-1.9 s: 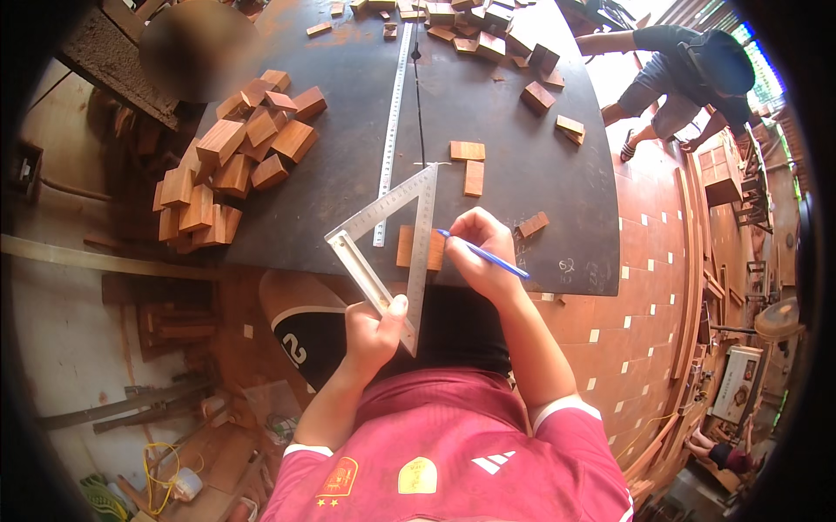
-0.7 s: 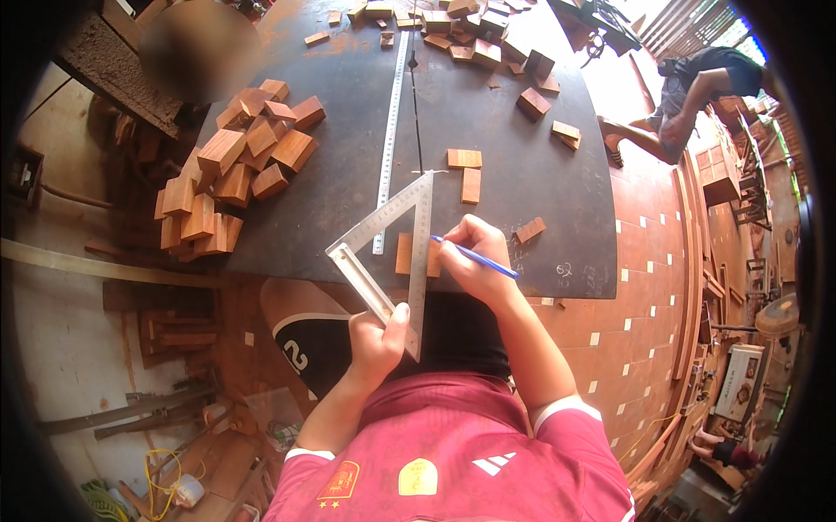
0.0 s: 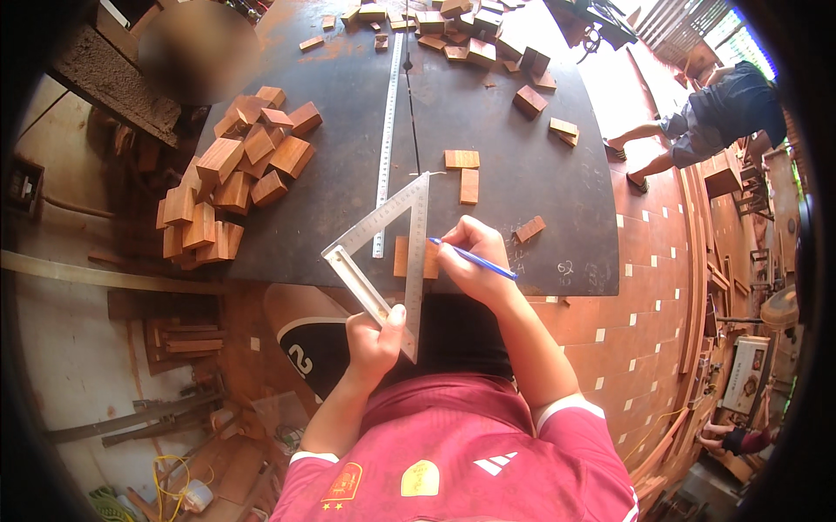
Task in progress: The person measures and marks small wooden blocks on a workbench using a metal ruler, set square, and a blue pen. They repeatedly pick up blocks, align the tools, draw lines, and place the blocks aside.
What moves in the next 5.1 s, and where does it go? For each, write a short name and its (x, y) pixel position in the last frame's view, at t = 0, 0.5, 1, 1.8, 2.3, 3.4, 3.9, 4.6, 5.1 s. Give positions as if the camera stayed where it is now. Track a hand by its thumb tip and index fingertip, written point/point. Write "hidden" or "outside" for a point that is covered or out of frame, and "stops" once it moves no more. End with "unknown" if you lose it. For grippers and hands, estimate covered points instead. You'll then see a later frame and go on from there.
metal triangular set square: (387, 258) (387, 257) (387, 258) (354, 255) (324, 242) stops
blue pen: (473, 258) (472, 258) (473, 257) (493, 307) (568, 263) (553, 270) (551, 272) (552, 268) (548, 71)
reddish-brown wooden block: (417, 257) (417, 257) (417, 257) (417, 257) (417, 257) (333, 146) (336, 136) (322, 99) (322, 99)
left hand: (399, 308)/(399, 330) (400, 308)/(400, 329) (401, 307)/(401, 328) (366, 301)/(372, 327) (298, 270)/(283, 292) (311, 156)/(317, 166) (320, 149)/(320, 160) (322, 135)/(299, 105) (322, 129)/(304, 105)
right hand: (439, 245)/(448, 246) (437, 244)/(448, 247) (437, 244)/(449, 249) (455, 298)/(464, 298) (553, 232)/(557, 229) (548, 248)/(554, 240) (546, 250)/(551, 240) (541, 248)/(549, 238) (545, 69)/(560, 75)

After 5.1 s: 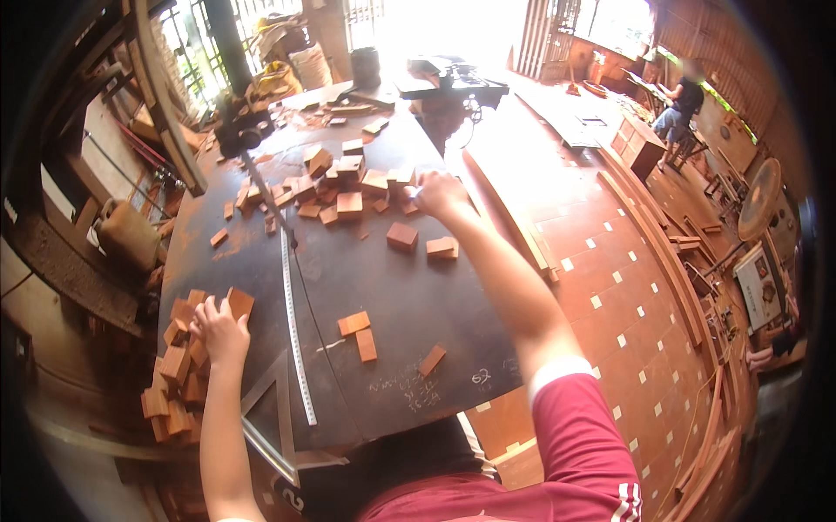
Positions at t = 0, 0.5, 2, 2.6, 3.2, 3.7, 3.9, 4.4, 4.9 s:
blue pen: (413, 191) (405, 182) (362, 412) (391, 415) (375, 416) (378, 424) (377, 425) (379, 424) (391, 434)
long metal ruler: (293, 326) (293, 326) (288, 322) (295, 322) (274, 339) (290, 337) (292, 337) (300, 335) (302, 336)
orange-brown wooden block: (408, 198) (408, 199) (352, 404) (360, 406) (350, 415) stops
left hand: (245, 320)/(224, 303) (234, 359)/(209, 334) (304, 411)/(293, 409) (313, 406)/(305, 408) (313, 436)/(314, 437) (324, 428)/(327, 431) (324, 426)/(328, 428) (329, 427)/(331, 428) (331, 425)/(331, 427)
right hand: (408, 191)/(426, 187) (405, 184)/(424, 180) (350, 425)/(356, 381) (380, 429)/(371, 384) (374, 432)/(346, 396) (367, 433)/(349, 404) (366, 434)/(350, 405) (366, 433)/(350, 405) (363, 428)/(354, 418)

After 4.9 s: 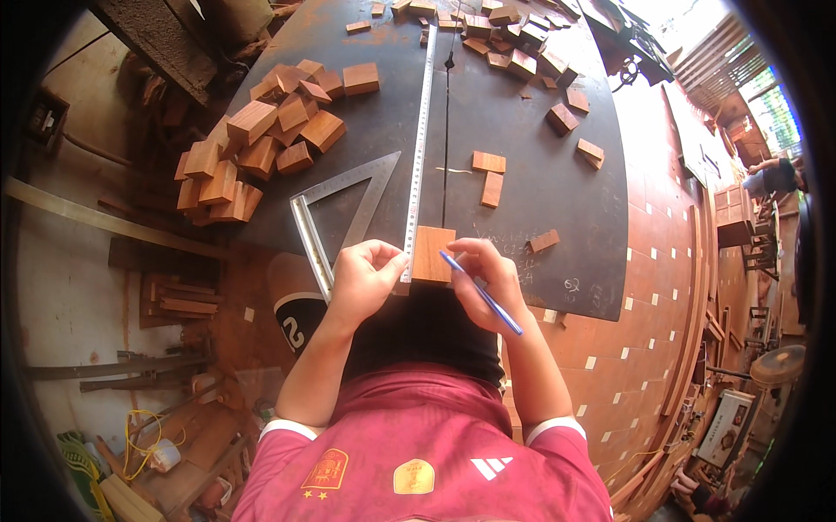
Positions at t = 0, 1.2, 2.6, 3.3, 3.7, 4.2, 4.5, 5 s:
blue pen: (481, 292) (465, 276) (465, 275) (465, 275) (465, 273) (469, 262) stops
right hand: (454, 272)/(452, 256) (427, 270)/(444, 268) (427, 269)/(444, 266) (426, 270)/(445, 269) (425, 269)/(444, 268) (432, 255)/(445, 257) stops

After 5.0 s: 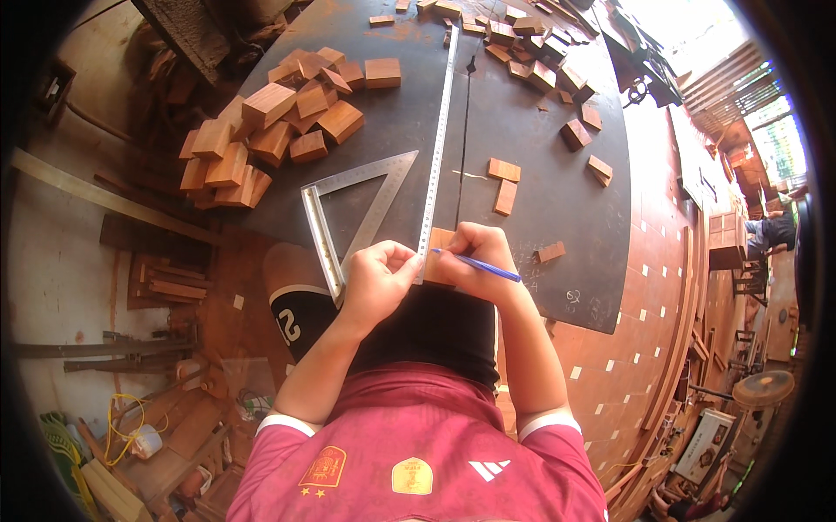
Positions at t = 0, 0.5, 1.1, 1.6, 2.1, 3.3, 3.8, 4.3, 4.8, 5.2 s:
metal triangular set square: (353, 211) (353, 211) (349, 215) (346, 228) (390, 263) (397, 256) stops
blue pen: (477, 264) (478, 260) (481, 280) (480, 277) (479, 282) (481, 261) (486, 257) stops
long metal ruler: (438, 151) (437, 151) (421, 139) stops
left hand: (420, 257)/(415, 259) (419, 257)/(415, 258) (318, 233)/(308, 235) (325, 280)/(326, 268) (389, 337)/(382, 321) (402, 308)/(397, 312) (404, 307)/(397, 314) (406, 310)/(399, 309) (410, 308)/(402, 318) (411, 311)/(404, 312)
right hand: (440, 255)/(455, 258) (443, 250)/(456, 257) (453, 285)/(463, 242) (450, 286)/(477, 238) (456, 280)/(476, 246) (448, 246)/(463, 252) stops

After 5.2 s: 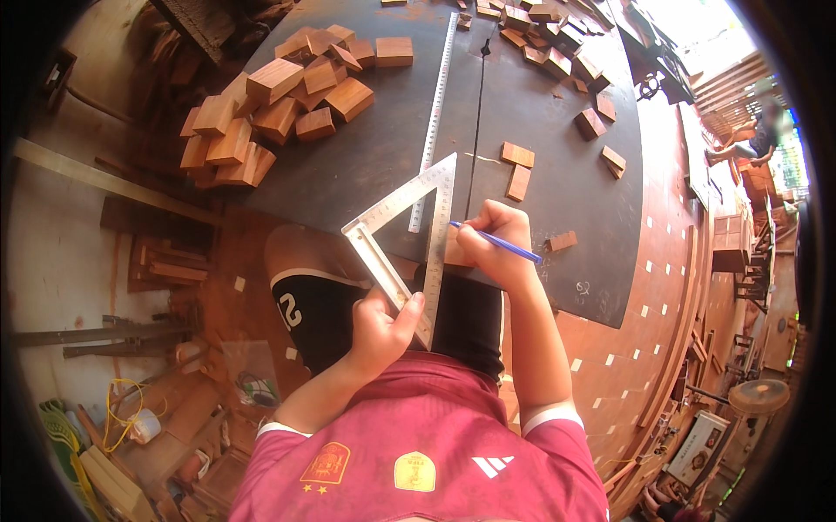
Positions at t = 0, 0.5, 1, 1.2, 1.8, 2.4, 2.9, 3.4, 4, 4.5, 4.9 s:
metal triangular set square: (409, 241) (410, 242) (408, 243) (408, 242) (406, 242) (425, 241) (420, 240) (423, 239) (422, 240) (422, 241) (340, 209)
blue pen: (496, 241) (504, 240) (502, 239) (500, 238) (494, 271) (517, 260) (510, 253) (507, 248) (505, 248) (489, 314) (521, 299)
left hand: (418, 297)/(410, 297) (413, 291)/(410, 299) (413, 295)/(412, 296) (413, 295)/(412, 296) (412, 295)/(411, 298) (428, 297)/(422, 301) (427, 296)/(421, 299) (427, 292)/(420, 300) (429, 296)/(424, 297) (429, 297)/(423, 298) (339, 259)/(338, 267)
right hand: (460, 229)/(477, 240) (467, 227)/(481, 237) (464, 226)/(479, 238) (462, 226)/(479, 238) (456, 263)/(474, 272) (484, 240)/(492, 243) (474, 235)/(483, 242) (472, 232)/(484, 240) (471, 232)/(485, 242) (461, 299)/(476, 301) (491, 265)/(499, 266)

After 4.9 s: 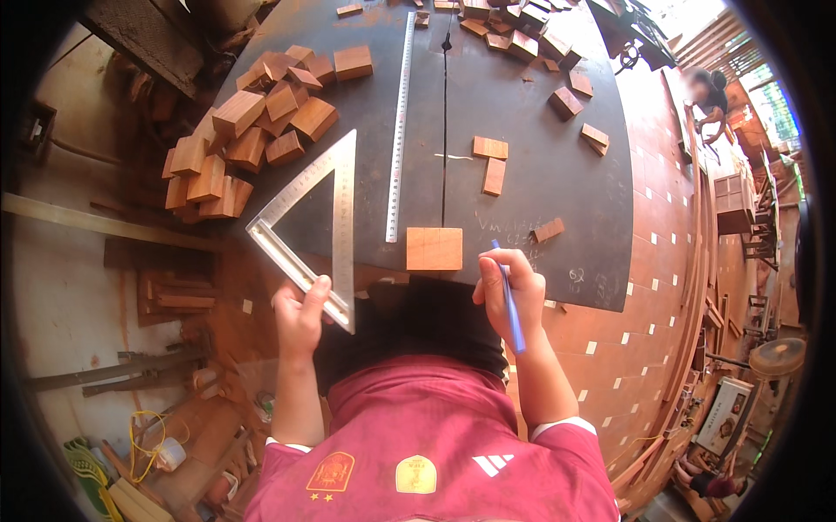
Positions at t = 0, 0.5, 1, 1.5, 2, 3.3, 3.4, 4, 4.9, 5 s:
blue pen: (508, 296) (482, 282) (449, 267) (467, 260) (472, 263) (488, 273) (490, 274) (477, 250) (462, 249) (462, 248)
orange-brown wooden block: (434, 248) (434, 248) (431, 244) (439, 232) (442, 239) (431, 261) stops
left hand: (323, 278)/(324, 286) (306, 263)/(294, 258) (308, 271)/(304, 262) (335, 246)/(317, 242) (389, 221)/(375, 220) (399, 235)/(397, 232) stops
right hand: (472, 266)/(482, 264) (442, 272)/(472, 243) (416, 265)/(458, 225) (441, 271)/(463, 213) (448, 274)/(464, 217) (453, 274)/(458, 229) (455, 270)/(460, 228) (436, 243)/(438, 234) (423, 247)/(439, 248) (423, 247)/(438, 247)

